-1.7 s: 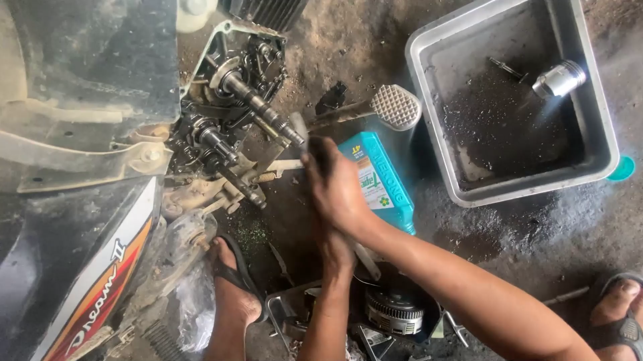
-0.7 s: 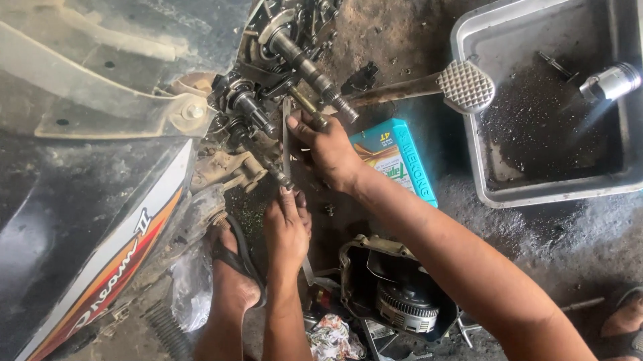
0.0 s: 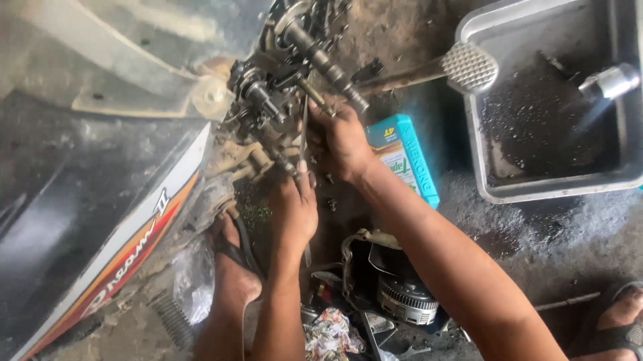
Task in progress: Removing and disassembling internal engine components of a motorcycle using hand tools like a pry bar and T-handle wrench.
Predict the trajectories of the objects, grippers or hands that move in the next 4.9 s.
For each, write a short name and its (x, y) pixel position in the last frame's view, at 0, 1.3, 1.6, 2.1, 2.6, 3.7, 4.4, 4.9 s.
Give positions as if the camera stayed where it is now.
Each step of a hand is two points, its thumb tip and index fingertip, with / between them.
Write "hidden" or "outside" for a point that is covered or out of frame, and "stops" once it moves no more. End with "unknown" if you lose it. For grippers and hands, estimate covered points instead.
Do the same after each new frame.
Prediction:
long thin steel blade: (303, 180) (294, 182) (288, 184) (286, 184) (289, 185) (298, 187) stops
left hand: (298, 162)/(312, 185) (303, 195)/(299, 191) (280, 170)/(295, 196) (282, 175)/(300, 202) (283, 175)/(303, 201) (296, 165)/(298, 177) stops
right hand: (311, 103)/(312, 116) (299, 105)/(294, 114) (297, 101)/(291, 114) (296, 101)/(298, 117) (298, 103)/(291, 117) stops

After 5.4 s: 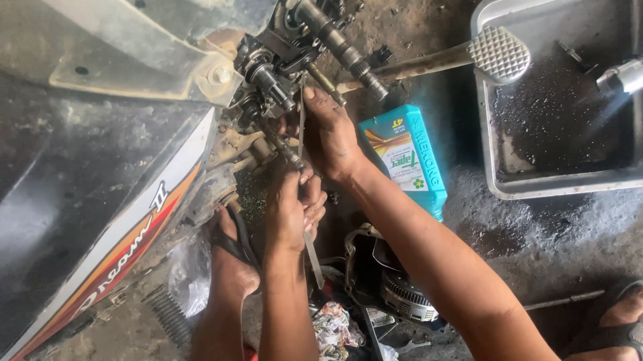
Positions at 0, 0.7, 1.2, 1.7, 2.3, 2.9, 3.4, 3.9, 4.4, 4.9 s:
long thin steel blade: (301, 183) (302, 181) (306, 175) (310, 166) (321, 166) (324, 160) (320, 171) (325, 167) (333, 164) (335, 153)
left hand: (301, 166)/(304, 178) (303, 159)/(304, 171) (306, 156)/(310, 169) (301, 133)/(314, 155) (306, 146)/(321, 164) (306, 146)/(322, 164) (308, 147)/(321, 167) (311, 134)/(324, 156) (331, 126)/(353, 124) (331, 126)/(352, 147)
right hand: (302, 91)/(294, 109) (307, 90)/(299, 106) (309, 83)/(304, 96) (321, 66)/(302, 90) (321, 84)/(311, 92) (328, 67)/(316, 84) (318, 96)/(307, 94) (336, 66)/(324, 73) (339, 63)/(332, 60) (342, 53)/(340, 72)

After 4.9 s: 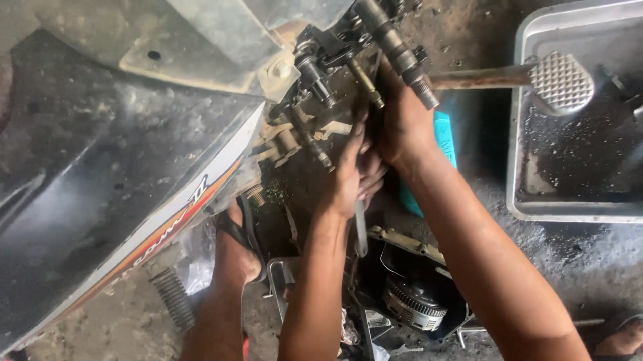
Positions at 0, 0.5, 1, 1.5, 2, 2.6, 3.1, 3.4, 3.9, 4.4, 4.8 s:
long thin steel blade: (362, 155) (362, 158) (359, 158) (356, 141) (353, 138) (349, 149) (351, 146) (350, 147) (348, 155) (351, 160) (344, 176)
small black square filter screen: hidden hidden hidden hidden hidden hidden (376, 58) (374, 60) (447, 66) (513, 71) (557, 74)
left hand: (362, 128)/(380, 151) (360, 128)/(375, 145) (355, 134)/(363, 165) (347, 122)/(367, 150) (347, 128)/(357, 149) (343, 143)/(367, 165) (341, 143)/(368, 165) (342, 143)/(367, 166) (340, 144)/(366, 166) (343, 148)/(373, 169) (336, 146)/(359, 180)
right hand: (382, 54)/(376, 73) (379, 65)/(381, 84) (377, 67)/(372, 67) (373, 63)/(376, 76) (376, 69)/(386, 92) (380, 57)/(384, 65) (386, 68)/(385, 74) (385, 69)/(388, 74) (401, 122)/(412, 139) (551, 78)/(539, 88) (399, 140)/(397, 135)

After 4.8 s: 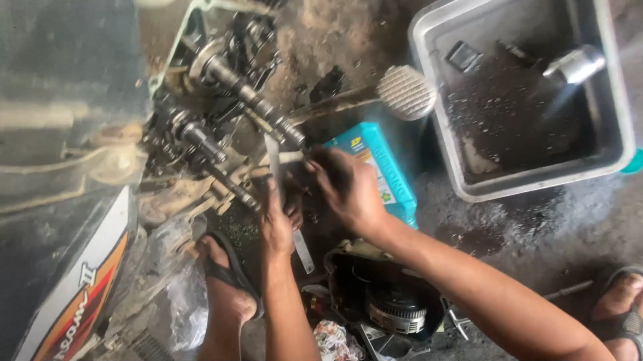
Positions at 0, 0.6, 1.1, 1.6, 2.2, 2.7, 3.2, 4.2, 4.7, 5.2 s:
long thin steel blade: (283, 204) (269, 197) (274, 203) (269, 217) (290, 197) (298, 174) (294, 172) (299, 176) (301, 173) (297, 169)
left hand: (266, 178)/(300, 203) (265, 189)/(285, 195) (261, 175)/(281, 174) (259, 193)/(285, 200) (274, 153)/(287, 167) (285, 152)/(316, 180) (278, 148)/(312, 180) (280, 156)/(300, 166) (278, 158)/(302, 171) (285, 153)/(307, 166)
right hand: (314, 161)/(314, 156) (239, 140)/(239, 129) (251, 126)/(265, 150) (230, 150)/(251, 168) (276, 123)/(284, 100) (270, 99)/(273, 122) (275, 106)/(281, 128) (274, 98)/(278, 119) (276, 99)/(280, 120) (273, 93)/(278, 118)

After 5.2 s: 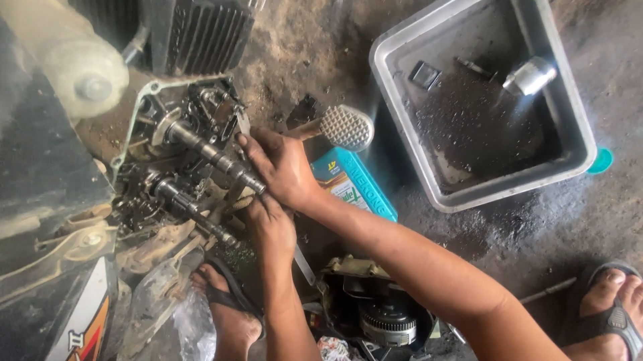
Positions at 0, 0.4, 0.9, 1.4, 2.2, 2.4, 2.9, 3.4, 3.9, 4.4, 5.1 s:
long thin steel blade: (273, 203) (274, 205) (274, 202) (278, 187) (579, 158) (555, 113) (377, 69) (390, 83) (392, 90) (386, 91) (377, 103)
left hand: (260, 189)/(286, 196) (265, 195)/(279, 196) (258, 191)/(282, 201) (260, 187)/(272, 194) (313, 179)/(320, 164) (299, 152)/(290, 122) (291, 112)/(300, 117) (276, 83)/(289, 89) (264, 98)/(271, 63) (259, 97)/(265, 73) (257, 104)/(277, 67)
right hand: (240, 138)/(250, 158) (253, 134)/(255, 161) (243, 142)/(255, 162) (258, 121)/(261, 136) (456, 149)/(448, 158) (438, 104)/(394, 67) (403, 134)/(399, 153) (300, 96)/(303, 94) (301, 92)/(292, 87) (276, 97)/(271, 85) (282, 104)/(280, 98)

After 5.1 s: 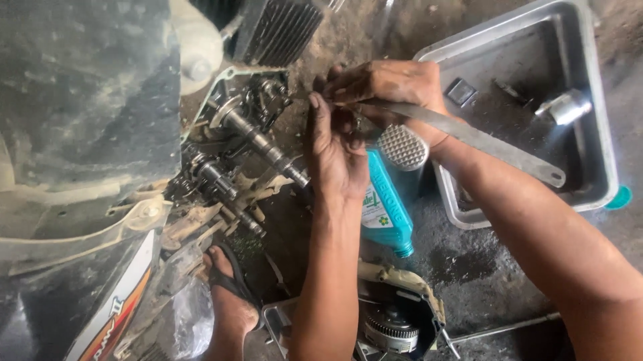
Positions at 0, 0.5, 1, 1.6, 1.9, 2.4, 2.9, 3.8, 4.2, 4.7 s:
long thin steel blade: (430, 117) (424, 120) (427, 124) (429, 130) (429, 123) (421, 128) (425, 113) (427, 122) (426, 121) (424, 112)
left hand: (311, 102)/(331, 68) (309, 100)/(322, 69) (312, 105)/(319, 74) (310, 68)/(334, 73) (305, 75)/(325, 86) (305, 84)/(328, 93) (313, 115)/(325, 85) (312, 99)/(319, 74) (308, 100)/(317, 72) (311, 101)/(320, 79)
right hand: (343, 106)/(340, 99) (343, 116)/(337, 93) (344, 109)/(336, 95) (359, 106)/(348, 105) (339, 110)/(346, 104) (348, 117)/(358, 112) (356, 114)/(340, 114) (350, 116)/(338, 103) (346, 112)/(343, 98) (355, 118)/(334, 91)

